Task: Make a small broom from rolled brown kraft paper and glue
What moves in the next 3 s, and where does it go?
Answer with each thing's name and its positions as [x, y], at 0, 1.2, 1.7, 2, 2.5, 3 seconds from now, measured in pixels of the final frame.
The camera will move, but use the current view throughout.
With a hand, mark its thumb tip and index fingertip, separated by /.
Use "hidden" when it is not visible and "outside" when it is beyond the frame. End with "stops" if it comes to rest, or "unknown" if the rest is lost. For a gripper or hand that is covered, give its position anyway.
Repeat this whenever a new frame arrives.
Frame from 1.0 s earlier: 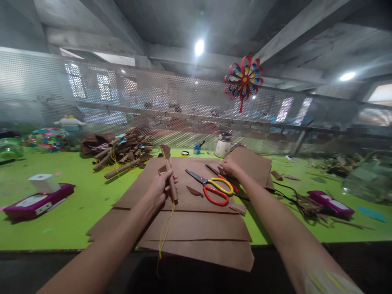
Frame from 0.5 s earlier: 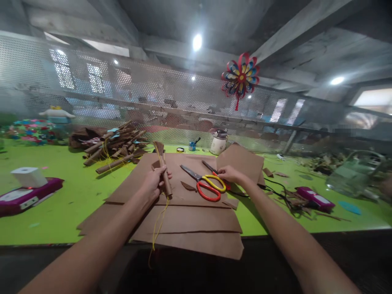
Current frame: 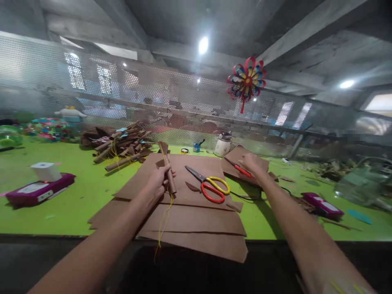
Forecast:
rolled kraft paper broom with yellow string: [168, 169] [167, 170] [167, 169] [167, 169] [167, 169] [179, 170]
large red and yellow scissors: [208, 184] [215, 182] [234, 168] [235, 169] [239, 172] [239, 172]
leaf-shaped kraft paper piece: [193, 188] [193, 188] [193, 188] [193, 188] [193, 184] [188, 164]
left hand: [170, 166]/[170, 168] [169, 167]/[168, 169] [169, 167]/[169, 169] [169, 166]/[169, 168] [169, 166]/[169, 167] [181, 169]/[183, 171]
right hand: [238, 160]/[240, 160] [220, 189]/[217, 182] [239, 171]/[238, 166] unknown

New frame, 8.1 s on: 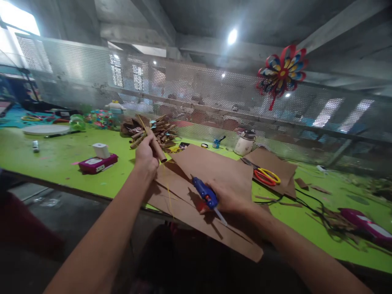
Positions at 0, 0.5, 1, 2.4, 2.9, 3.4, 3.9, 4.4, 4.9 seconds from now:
rolled kraft paper broom with yellow string: [153, 140] [132, 159] [169, 214] [192, 142] [188, 127] [198, 160] [202, 160] stops
blue hot glue gun: [206, 194] [209, 197] hidden [207, 177] [221, 168] [234, 160] [236, 158] [224, 165] [226, 164]
left hand: [153, 137]/[154, 137] [132, 157]/[137, 157] [168, 218]/[174, 215] [190, 137]/[192, 141] [186, 125]/[191, 129] [200, 158]/[201, 160] [203, 162]/[204, 162] [205, 164]/[205, 162] [205, 167]/[206, 163]
right hand: [205, 212]/[207, 192] [211, 207]/[209, 197] unknown

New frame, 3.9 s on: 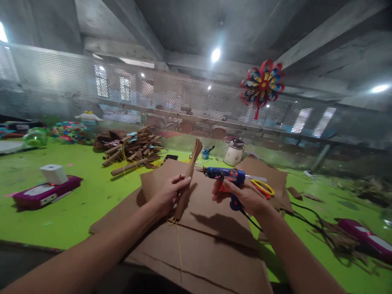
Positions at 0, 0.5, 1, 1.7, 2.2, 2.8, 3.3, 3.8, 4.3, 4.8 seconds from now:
blue hot glue gun: [227, 176] [215, 185] [216, 183] [216, 181] [216, 181] [216, 182] [215, 183] [215, 183] [218, 179] [216, 178]
right hand: [224, 182]/[217, 187] [210, 196]/[215, 203] [211, 191]/[211, 196] [211, 188]/[215, 197] [211, 188]/[210, 192] [211, 189]/[210, 192] [210, 190]/[211, 194] [210, 189]/[210, 193] [212, 187]/[216, 191] unknown

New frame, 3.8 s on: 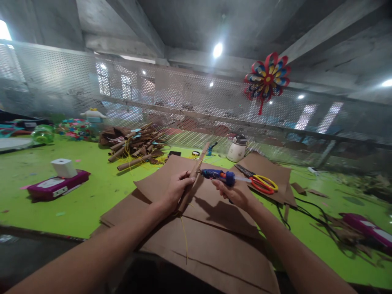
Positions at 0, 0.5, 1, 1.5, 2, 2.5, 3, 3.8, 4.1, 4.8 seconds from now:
rolled kraft paper broom with yellow string: [194, 175] [190, 175] [189, 174] [191, 176] [190, 170] [196, 168] [196, 166] [197, 174] [195, 174] [194, 172]
blue hot glue gun: [219, 176] [222, 173] [220, 173] [219, 173] [222, 176] [228, 180] [228, 180] hidden hidden hidden
leaf-shaped kraft paper piece: hidden hidden hidden hidden hidden [188, 176] [189, 177] [205, 173] [203, 173] [210, 164]

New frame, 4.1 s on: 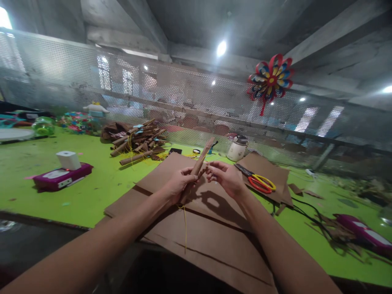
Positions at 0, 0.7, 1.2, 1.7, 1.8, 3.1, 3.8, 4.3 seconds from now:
leaf-shaped kraft paper piece: [204, 170] [211, 162] [213, 161] [213, 161] [213, 161] [209, 166] stops
right hand: [211, 170]/[207, 166] [206, 170]/[205, 172] [208, 169]/[207, 169] [208, 170]/[208, 171] [207, 170]/[208, 170] [205, 173]/[205, 174] stops

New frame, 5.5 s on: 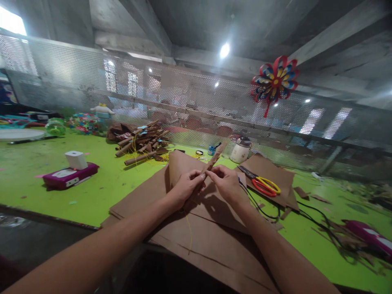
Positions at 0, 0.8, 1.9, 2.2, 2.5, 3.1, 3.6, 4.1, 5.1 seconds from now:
rolled kraft paper broom with yellow string: [205, 171] [205, 171] [193, 169] [193, 169] [194, 166] [189, 162] [192, 163] [200, 163] [193, 160]
leaf-shaped kraft paper piece: hidden hidden hidden hidden hidden [201, 170] [210, 165] [208, 167] [205, 169]
leaf-shaped kraft paper piece: [211, 165] [209, 165] [190, 153] [189, 153] [189, 153] [183, 150] [186, 153] [196, 155] [188, 150]
left hand: [206, 175]/[208, 178] [205, 175]/[206, 177] [195, 169]/[201, 168] [194, 170]/[200, 169] [195, 170]/[200, 168] [191, 168]/[196, 167] [200, 176]/[203, 168] [204, 177]/[205, 176] [203, 174]/[204, 176]
right hand: [209, 172]/[211, 176] [207, 174]/[208, 177] [198, 183]/[199, 192] [188, 191]/[191, 197] [189, 189]/[195, 194] [199, 178]/[198, 186] [205, 174]/[201, 176] [207, 178]/[202, 186] [215, 174]/[214, 181]

